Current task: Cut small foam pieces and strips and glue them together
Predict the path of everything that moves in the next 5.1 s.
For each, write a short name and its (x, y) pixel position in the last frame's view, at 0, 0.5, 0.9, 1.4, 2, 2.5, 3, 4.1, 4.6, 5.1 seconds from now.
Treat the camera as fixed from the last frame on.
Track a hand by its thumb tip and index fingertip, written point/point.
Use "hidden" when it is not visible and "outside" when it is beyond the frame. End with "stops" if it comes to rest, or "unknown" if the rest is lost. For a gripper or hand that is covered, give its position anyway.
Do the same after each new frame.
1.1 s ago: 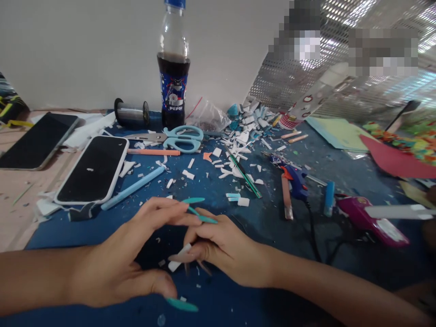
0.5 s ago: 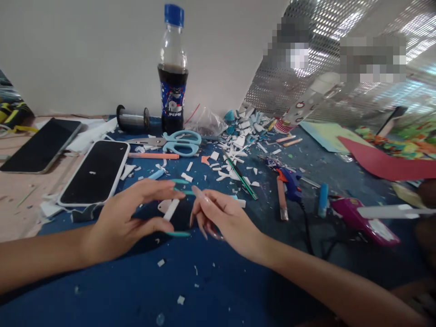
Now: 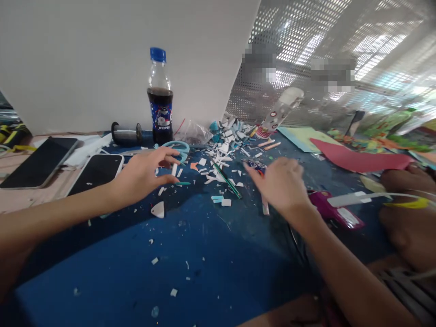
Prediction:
small white foam strip: (174, 170) (153, 171) (153, 173) (156, 177) (156, 179) (156, 179) (155, 178) (155, 177) (151, 171) (155, 175)
blue hot glue gun: (260, 169) (270, 171) (219, 152) (187, 158) (187, 163) (186, 163) (181, 161) (183, 162) (189, 153) (241, 169)
left hand: (178, 178)/(177, 156) (159, 178)/(156, 157) (156, 180)/(154, 157) (161, 184)/(162, 162) (162, 188)/(160, 161) (161, 188)/(159, 161) (160, 186)/(158, 161) (160, 186)/(158, 160) (156, 175)/(152, 155) (160, 182)/(155, 156)
right hand: (243, 165)/(266, 168) (262, 170)/(275, 182) (228, 157)/(242, 163) (199, 174)/(210, 166) (203, 179)/(216, 185) (204, 179)/(216, 187) (205, 176)/(216, 186) (204, 176)/(207, 179) (210, 168)/(217, 164) (243, 170)/(256, 172)

